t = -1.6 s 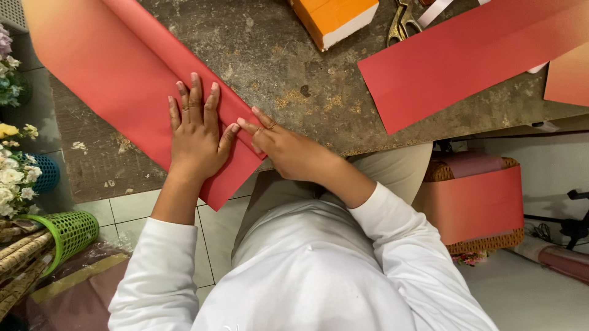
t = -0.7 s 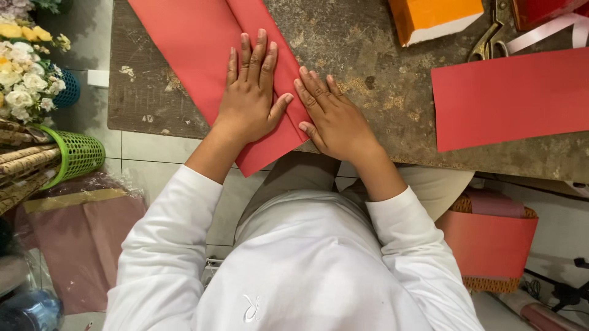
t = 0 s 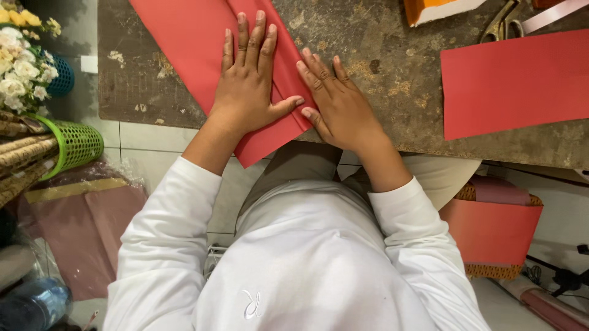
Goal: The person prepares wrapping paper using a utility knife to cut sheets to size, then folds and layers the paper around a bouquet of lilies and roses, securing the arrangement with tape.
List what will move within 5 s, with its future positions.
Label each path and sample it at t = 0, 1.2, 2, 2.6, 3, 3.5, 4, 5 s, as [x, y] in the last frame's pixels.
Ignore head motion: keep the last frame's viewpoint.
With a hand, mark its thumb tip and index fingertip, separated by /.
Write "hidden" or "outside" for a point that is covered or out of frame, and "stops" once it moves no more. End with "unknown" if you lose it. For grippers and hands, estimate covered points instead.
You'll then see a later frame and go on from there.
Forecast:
right hand: [301, 111]/[299, 68] [299, 120]/[288, 83] [289, 133]/[297, 75] [292, 132]/[295, 76] [304, 113]/[295, 77] stops

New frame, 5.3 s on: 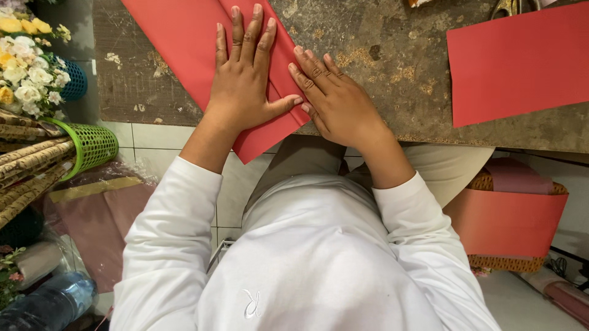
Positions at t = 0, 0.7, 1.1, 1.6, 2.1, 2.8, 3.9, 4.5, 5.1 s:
large red-to-yellow wrapping paper sheet: [206, 51] [208, 54] [207, 51] [202, 37] [201, 7] [200, 14] [200, 14] [211, 36] [213, 49]
green utility knife: hidden hidden hidden hidden hidden hidden outside outside [422, 126]
red rectangular paper sheet: [526, 63] [526, 63] [526, 63] [526, 63] [526, 63] [526, 63] outside [584, 93] [584, 93]
left hand: [306, 101]/[273, 25] [308, 102]/[272, 24] [307, 101]/[272, 23] [305, 106]/[273, 24] outside [282, 51]/outside [287, 73]/outside [301, 84]/[249, 3] [312, 97]/outside
right hand: [302, 106]/[289, 70] [303, 105]/[290, 70] [302, 105]/[290, 70] [303, 106]/[288, 72] [309, 108]/[291, 74] [303, 107]/[288, 73] [506, 130]/[539, 96] outside [421, 144]/[443, 129]

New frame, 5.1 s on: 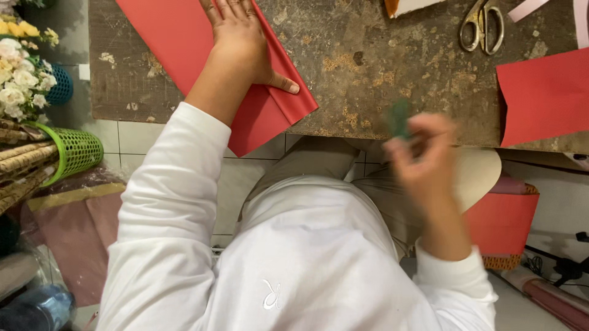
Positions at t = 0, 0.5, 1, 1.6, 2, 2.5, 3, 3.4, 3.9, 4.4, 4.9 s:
green utility knife: [400, 121] [343, 165] [344, 154] [338, 132] [342, 133] [333, 116] [336, 123] [336, 120] [348, 102] [316, 152] [338, 120]
left hand: [301, 98]/[248, 0] [303, 96]/[249, 4] [305, 97]/[252, 4] [304, 97]/[251, 1] [303, 98]/[253, 7] [303, 100]/[251, 8] [305, 99]/[254, 2] [308, 105]/[258, 11] stops
right hand: [401, 140]/[420, 126] [350, 180]/[354, 165] [348, 170]/[356, 152] [346, 148]/[350, 134] [349, 147]/[353, 137] [345, 135]/[348, 128] [346, 143]/[351, 132] [344, 138]/[348, 129] [356, 124]/[361, 116] [332, 168]/[332, 155] [350, 137]/[353, 126]

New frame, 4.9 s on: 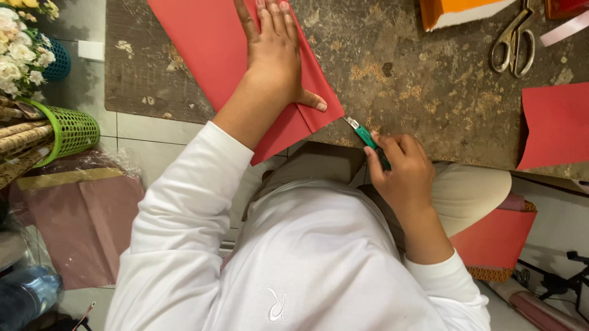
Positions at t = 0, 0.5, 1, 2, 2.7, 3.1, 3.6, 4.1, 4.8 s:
large red-to-yellow wrapping paper sheet: [236, 51] [229, 42] [226, 41] [211, 5] [215, 3] [215, 5] [223, 11] [224, 7] [229, 9]
green utility knife: [364, 137] [349, 110] [331, 78] [319, 54] [313, 44] [300, 12] [300, 12] outside outside
left hand: [329, 116]/[288, 10] [330, 117]/[287, 9] [329, 115]/[287, 5] [289, 48]/[286, 12] [295, 54]/outside [295, 41]/outside outside outside outside
right hand: [371, 152]/[375, 141] [355, 124]/[359, 115] [338, 96]/[343, 86] [323, 80]/[331, 66] [316, 65]/[327, 59] [304, 35]/[314, 26] [304, 34]/[315, 26] outside outside

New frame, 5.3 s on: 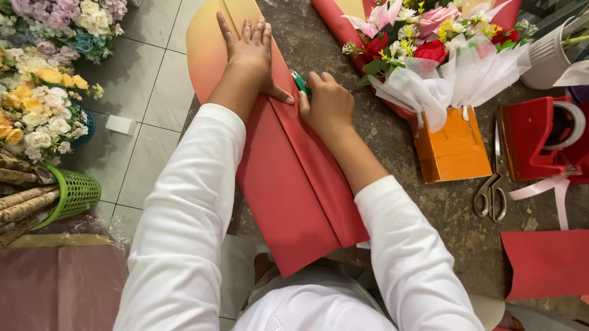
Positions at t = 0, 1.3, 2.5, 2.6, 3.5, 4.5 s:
narrow red-to-yellow paper strip: hidden hidden hidden hidden [352, 150] [371, 168]
green utility knife: [300, 84] [279, 37] [330, 122] [365, 170] [445, 209] [445, 209]
left hand: [297, 111]/[269, 27] [279, 83]/outside [280, 80]/outside [275, 77]/[256, 5] [345, 104]/[315, 76] [354, 117]/[341, 108]
right hand: [302, 99]/[311, 95] [281, 54]/[289, 48] [334, 136]/[340, 128] [366, 181]/[370, 170] [378, 187]/[373, 174] [419, 261]/[412, 266]

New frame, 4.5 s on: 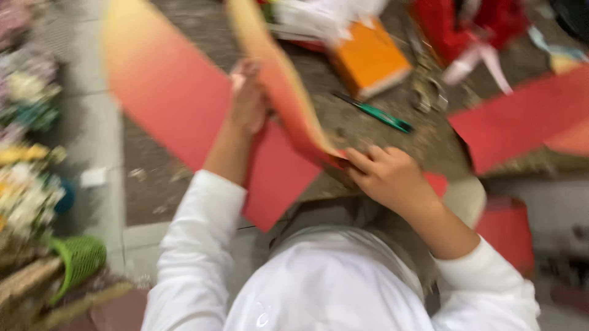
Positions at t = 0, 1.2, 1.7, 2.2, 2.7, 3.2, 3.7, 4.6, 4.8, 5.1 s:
narrow red-to-yellow paper strip: [290, 106] outside outside outside [574, 140] outside outside [561, 146] [520, 161] [520, 161]
left hand: [256, 68]/[250, 68] [450, 64]/[481, 51] [416, 200]/[414, 173] [463, 210]/[471, 189] [455, 214]/[467, 197] [465, 197]/[458, 175] [451, 167]/[449, 159] outside outside outside

